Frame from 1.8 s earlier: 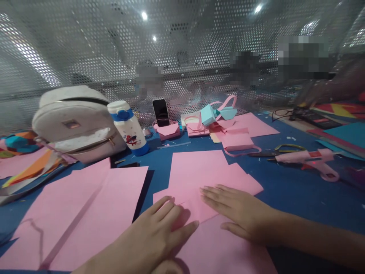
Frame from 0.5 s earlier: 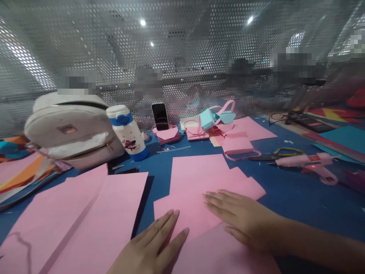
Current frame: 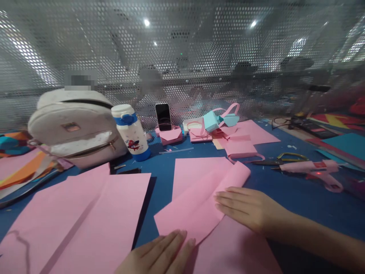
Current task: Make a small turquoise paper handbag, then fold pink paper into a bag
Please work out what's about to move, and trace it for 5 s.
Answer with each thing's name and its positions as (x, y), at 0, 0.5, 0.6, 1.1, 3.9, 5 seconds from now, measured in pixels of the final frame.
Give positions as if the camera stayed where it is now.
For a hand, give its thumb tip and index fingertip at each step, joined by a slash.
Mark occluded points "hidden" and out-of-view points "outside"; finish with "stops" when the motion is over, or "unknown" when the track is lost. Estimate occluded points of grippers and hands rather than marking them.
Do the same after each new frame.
creased pink paper sheet: (205, 200) (216, 209) (220, 208) (217, 203) (215, 201) (212, 206)
left hand: (176, 263)/(194, 243) outside/(233, 247) (215, 265)/(219, 233) (202, 257)/(214, 239) unknown
right hand: (234, 210)/(215, 209) (227, 217)/(214, 205) (225, 216)/(213, 200) (218, 206)/(214, 197) (236, 177)/(225, 167) (255, 188)/(243, 174)

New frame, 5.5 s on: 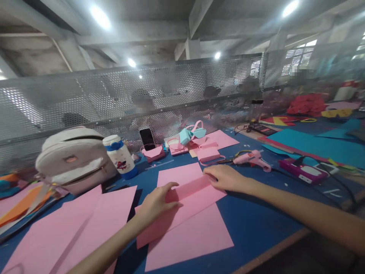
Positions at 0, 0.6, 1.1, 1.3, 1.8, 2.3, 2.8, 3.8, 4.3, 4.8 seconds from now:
creased pink paper sheet: (184, 201) (183, 205) (183, 211) (182, 213) (184, 213) (183, 216) (178, 218) (176, 215) (184, 216) (186, 208)
left hand: (179, 201)/(178, 186) (161, 205)/(170, 191) (157, 224)/(170, 213) (154, 234)/(170, 214) (184, 273)/(180, 220) outside/(164, 233) outside/(141, 248) unknown
right hand: (212, 179)/(206, 179) (208, 187)/(208, 190) (197, 212)/(180, 205) (192, 228)/(176, 209) (188, 238)/(174, 212) (183, 245)/(171, 214) (158, 250)/(149, 224) (168, 242)/(165, 210) (209, 210)/(204, 188) (218, 212)/(213, 183)

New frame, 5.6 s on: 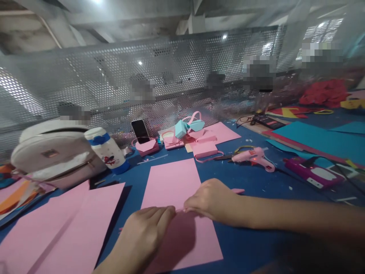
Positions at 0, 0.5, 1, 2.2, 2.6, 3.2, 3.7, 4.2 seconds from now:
creased pink paper sheet: (182, 210) (168, 246) (160, 229) (170, 185) (175, 191) (176, 190) (166, 183) (167, 191)
right hand: (191, 207)/(194, 210) (200, 229)/(197, 230) (220, 182)/(214, 186) (173, 173)/(174, 178) (194, 148)/(197, 150) (203, 142)/(211, 147) (177, 169)/(176, 171) (170, 188)/(178, 191)

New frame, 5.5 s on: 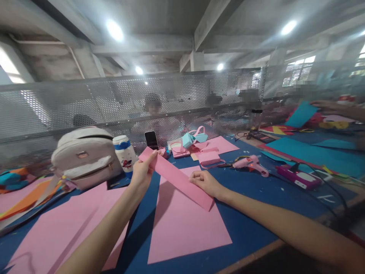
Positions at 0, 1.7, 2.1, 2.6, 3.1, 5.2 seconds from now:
creased pink paper sheet: (176, 177) (174, 149) (180, 171) (175, 168) (177, 167) (182, 175)
left hand: (153, 149)/(155, 149) (143, 152)/(134, 130) (167, 181)/(174, 161) (170, 171)/(168, 169) (176, 170)/(175, 163) (172, 166)/(172, 166)
right hand: (187, 180)/(193, 184) (203, 158)/(205, 160) (200, 161)/(200, 163) (203, 155)/(198, 157) (193, 169)/(188, 168) (201, 176)/(187, 163)

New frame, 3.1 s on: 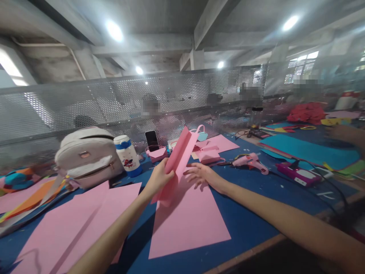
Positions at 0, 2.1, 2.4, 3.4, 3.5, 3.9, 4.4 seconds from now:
creased pink paper sheet: (177, 165) (182, 173) (179, 186) (186, 201) (187, 203) (190, 216) (184, 209)
right hand: (192, 168)/(187, 167) (201, 174)/(187, 161) (193, 179)/(191, 179) (194, 192)/(190, 184) (194, 193)/(192, 187) (206, 204)/(195, 201) (204, 186)/(193, 187)

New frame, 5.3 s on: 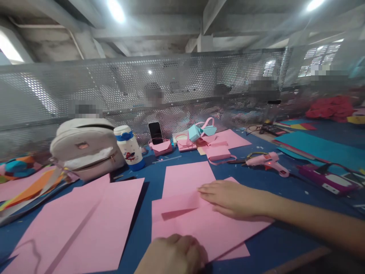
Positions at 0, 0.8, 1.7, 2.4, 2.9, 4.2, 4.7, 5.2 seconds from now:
creased pink paper sheet: (205, 217) (204, 221) (200, 213) (201, 215) (204, 217) (203, 209) stops
left hand: (191, 259)/(196, 258) (203, 233)/(193, 198) (186, 221)/(189, 212) (179, 212)/(186, 196) (183, 218)/(190, 204) unknown
right hand: (212, 207)/(198, 199) (200, 235)/(190, 194) (210, 196)/(205, 188) (206, 196)/(196, 188) (204, 212)/(191, 201) (212, 216)/(192, 205) (209, 201)/(195, 197) (209, 199)/(201, 203)

